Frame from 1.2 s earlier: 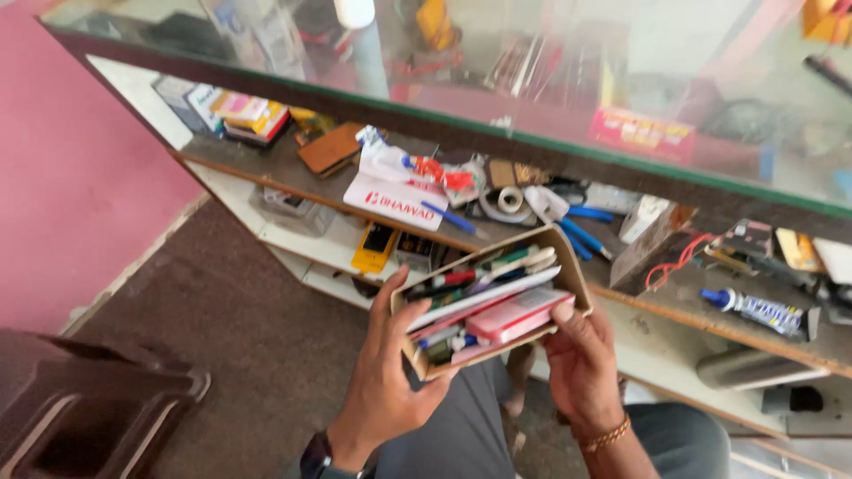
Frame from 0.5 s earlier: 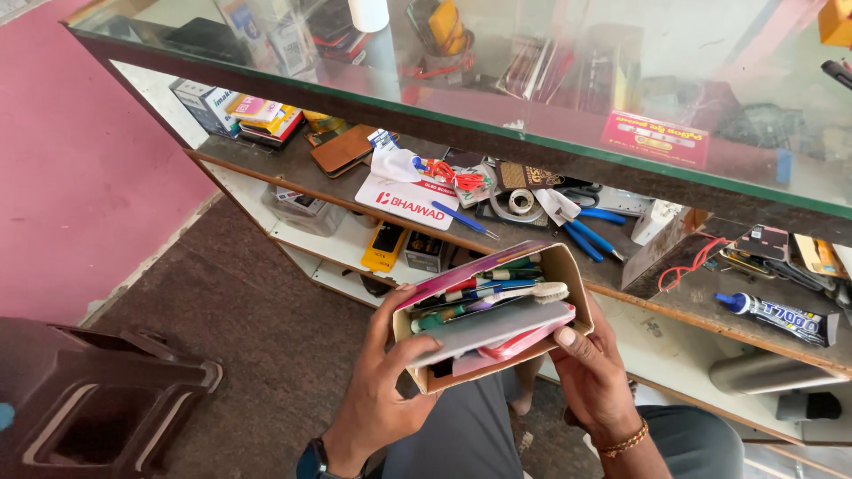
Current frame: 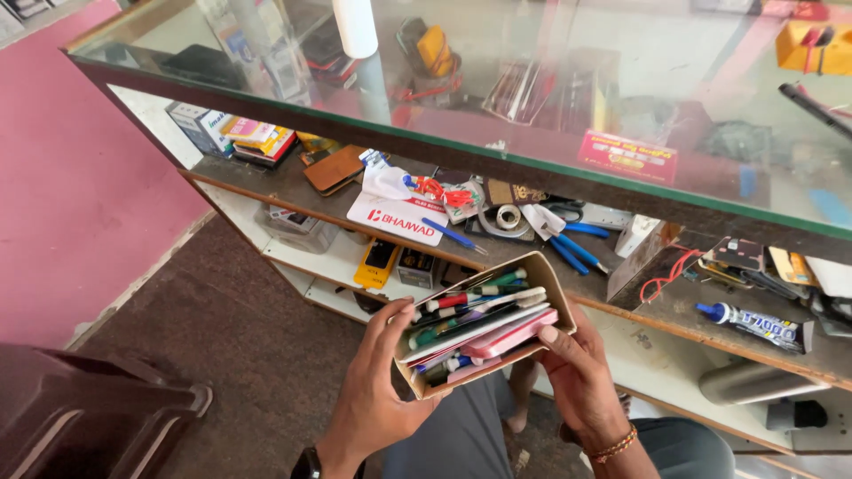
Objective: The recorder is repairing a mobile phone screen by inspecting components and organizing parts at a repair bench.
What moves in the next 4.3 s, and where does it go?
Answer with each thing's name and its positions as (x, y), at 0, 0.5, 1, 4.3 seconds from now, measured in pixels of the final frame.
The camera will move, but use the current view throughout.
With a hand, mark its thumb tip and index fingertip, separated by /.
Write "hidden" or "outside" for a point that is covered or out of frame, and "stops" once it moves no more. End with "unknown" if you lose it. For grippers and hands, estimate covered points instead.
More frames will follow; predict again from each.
open purple cardboard box of tools: (482, 323) (437, 242) (404, 169) hidden
left hand: (446, 391)/(415, 309) (425, 296)/(376, 237) (410, 182)/(364, 161) outside
right hand: (549, 327)/(537, 290) (509, 202)/(491, 203) (525, 283)/(518, 264) unknown

